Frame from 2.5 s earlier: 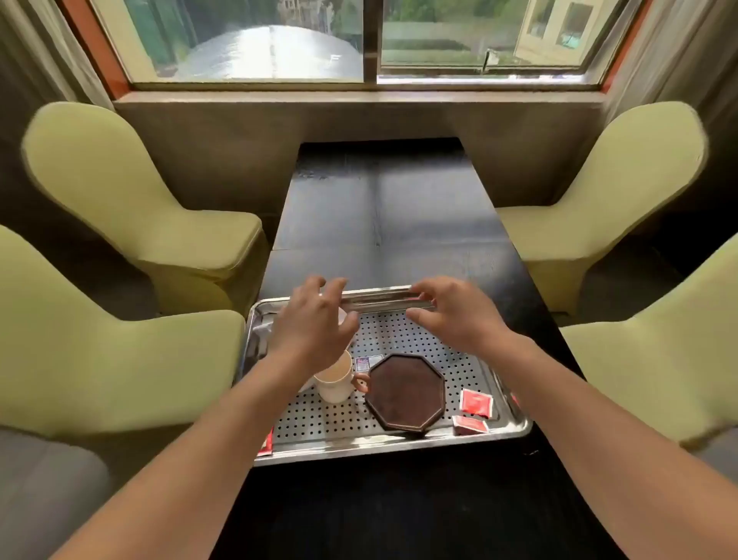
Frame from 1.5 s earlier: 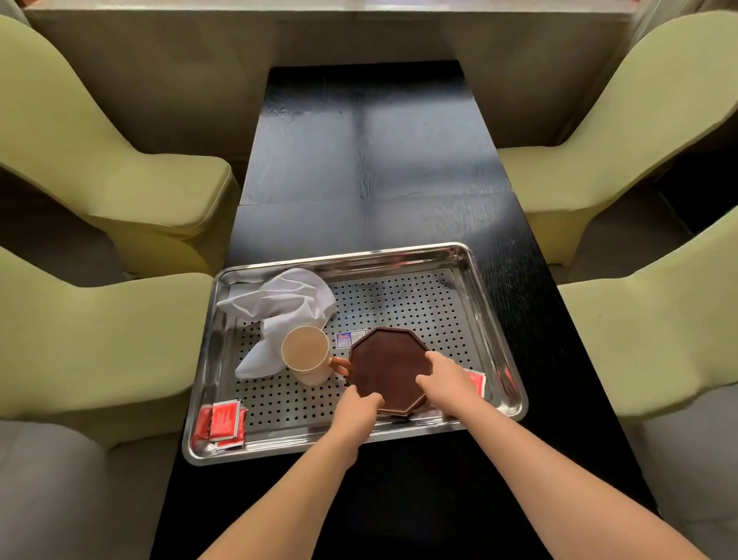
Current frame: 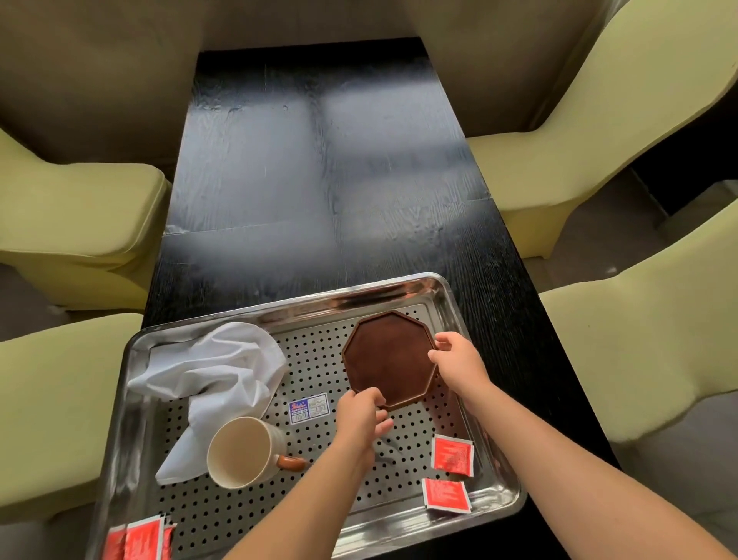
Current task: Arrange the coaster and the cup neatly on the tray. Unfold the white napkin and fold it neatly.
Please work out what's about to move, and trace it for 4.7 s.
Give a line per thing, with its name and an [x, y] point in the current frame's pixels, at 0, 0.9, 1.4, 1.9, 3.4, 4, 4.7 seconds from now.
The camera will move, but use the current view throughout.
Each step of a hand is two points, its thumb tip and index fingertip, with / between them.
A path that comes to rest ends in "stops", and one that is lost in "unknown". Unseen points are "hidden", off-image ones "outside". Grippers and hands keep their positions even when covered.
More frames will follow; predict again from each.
cream mug with brown handle: [246, 453] [246, 453] [248, 450] [300, 426] [393, 341] stops
left hand: [381, 406]/[378, 397] [338, 518]/[342, 496] [268, 555]/[259, 525] [261, 546]/[256, 507] [265, 539]/[258, 490] outside/[198, 515] outside/[227, 545]
right hand: [432, 351]/[436, 334] [406, 419]/[400, 402] [275, 481]/[283, 449] [326, 462]/[333, 476] [417, 398]/[438, 376] [377, 481]/[377, 460] [228, 421]/[248, 398]

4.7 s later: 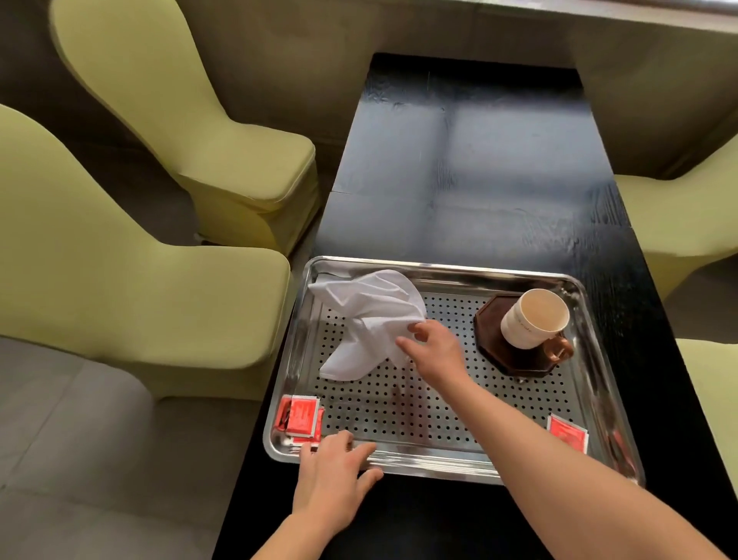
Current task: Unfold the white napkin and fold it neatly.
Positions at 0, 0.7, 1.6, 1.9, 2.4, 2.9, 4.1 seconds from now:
white cloth napkin: [371, 319] [461, 420] [465, 527] [481, 536] [471, 540] [451, 527] [466, 516]
perforated steel tray: [447, 365] [447, 365] [447, 365] [447, 365] [447, 365] [447, 365] [465, 331]
left hand: [378, 463]/[371, 434] [454, 423]/[459, 403] [421, 523]/[433, 520] [431, 540]/[415, 488] outside/[472, 538] [383, 519]/[370, 476] [367, 409]/[348, 399]
right hand: [397, 337]/[407, 327] [480, 521]/[472, 486] outside outside outside/[515, 499] [514, 523]/[517, 528] [574, 443]/[579, 436]

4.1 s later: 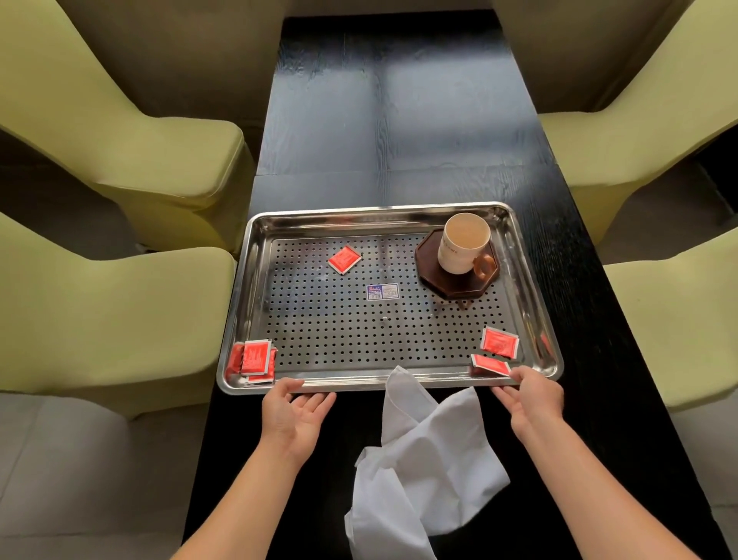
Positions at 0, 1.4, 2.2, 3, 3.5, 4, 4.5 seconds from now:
white cloth napkin: [421, 468] [421, 468] [389, 457] [395, 410] [352, 449] [376, 456] [376, 469]
perforated steel tray: [386, 294] [386, 254] stops
left hand: [307, 387]/[294, 381] [320, 340]/[323, 337] [378, 393]/[378, 403] [160, 328]/[174, 331] [132, 457]/[145, 457] [237, 532]/[242, 546] outside
right hand: [509, 379]/[512, 372] [501, 346]/[505, 339] [427, 419]/[434, 403] [569, 303]/[524, 301] [588, 456]/[577, 467] [533, 515]/[527, 521] [568, 540]/[548, 554]

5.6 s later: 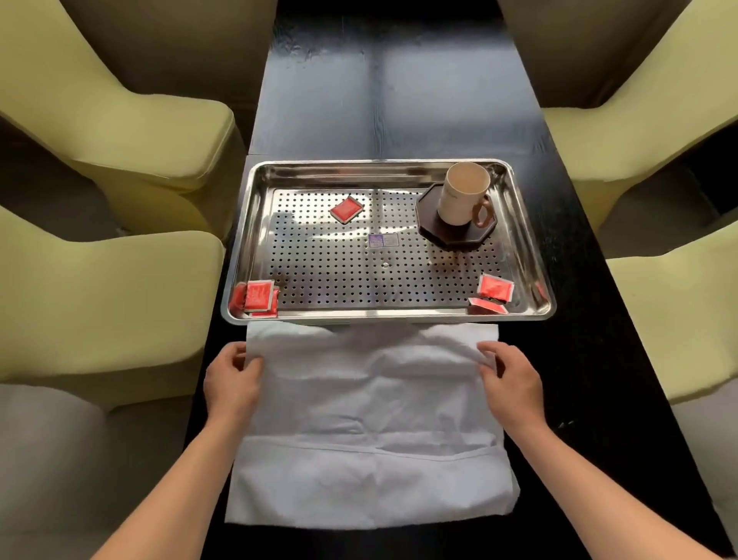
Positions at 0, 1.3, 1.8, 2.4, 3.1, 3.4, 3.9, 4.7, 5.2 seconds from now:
white cloth napkin: [371, 424] [384, 472] [367, 468] [377, 471] [383, 492] [383, 498] [372, 470] [383, 421] [381, 400]
left hand: [263, 357]/[260, 353] outside outside outside outside outside [218, 518]/[216, 515] [242, 399]/[244, 408] [260, 357]/[258, 363]
right hand: [481, 364]/[477, 345] outside [484, 483]/[499, 501] [522, 527]/[525, 523] outside outside [544, 501]/[540, 500] [496, 367]/[496, 375] [482, 335]/[485, 349]

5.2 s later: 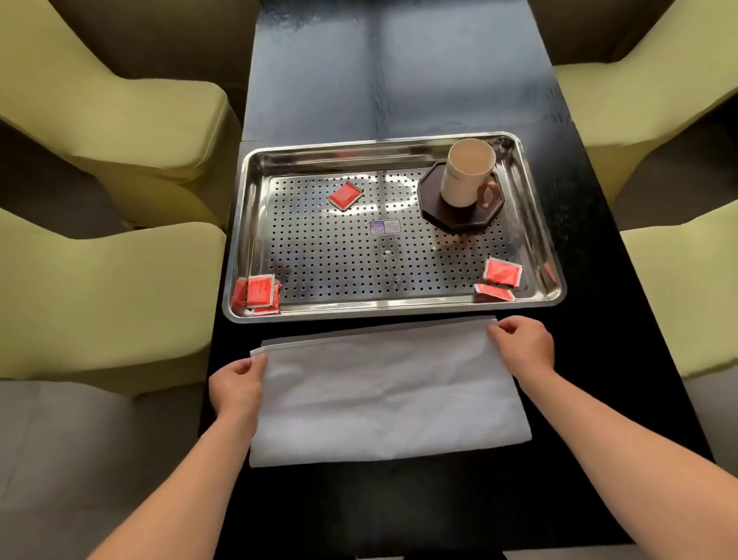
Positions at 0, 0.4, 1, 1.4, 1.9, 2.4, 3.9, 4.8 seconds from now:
white cloth napkin: [386, 393] [386, 388] [385, 387] [385, 389] [383, 413] [380, 426] [446, 411] [450, 410]
left hand: [265, 354]/[263, 361] [262, 348]/[267, 365] [271, 424]/[243, 421] [282, 439]/[273, 438] [255, 484]/[251, 479] [262, 468]/[269, 448] [499, 509]/[508, 503] [474, 466]/[488, 456]
right hand: [489, 324]/[492, 338] [485, 313]/[490, 325] [508, 373]/[515, 374] [507, 406]/[516, 418] [518, 458]/[526, 460] [381, 403]/[375, 397] [476, 344]/[486, 360] [501, 377]/[497, 366]

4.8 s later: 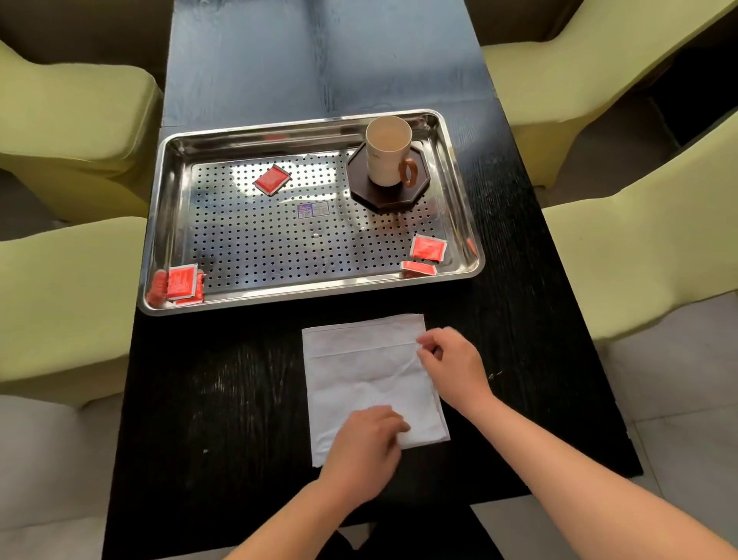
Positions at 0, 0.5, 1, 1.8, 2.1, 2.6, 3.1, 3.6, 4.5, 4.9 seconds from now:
white cloth napkin: [372, 384] [370, 387] [370, 393] [363, 418] [357, 432] [356, 407] [357, 406] [349, 401] [349, 397] [358, 398]
left hand: [392, 436]/[408, 425] [341, 495]/[340, 474] [319, 450]/[308, 444] [307, 492]/[291, 460] [285, 500]/[300, 485] [296, 448]/[298, 419] [297, 429]/[297, 434] [293, 419]/[292, 433] [339, 431]/[315, 383] [341, 434]/[314, 380]
right hand: [421, 349]/[418, 339] [427, 430]/[430, 426] [435, 435]/[448, 427] [429, 471]/[439, 452] [439, 477]/[425, 469] [426, 426]/[420, 420] [426, 400]/[424, 411] [410, 363]/[409, 372] [344, 439]/[354, 384] [383, 446]/[400, 385]

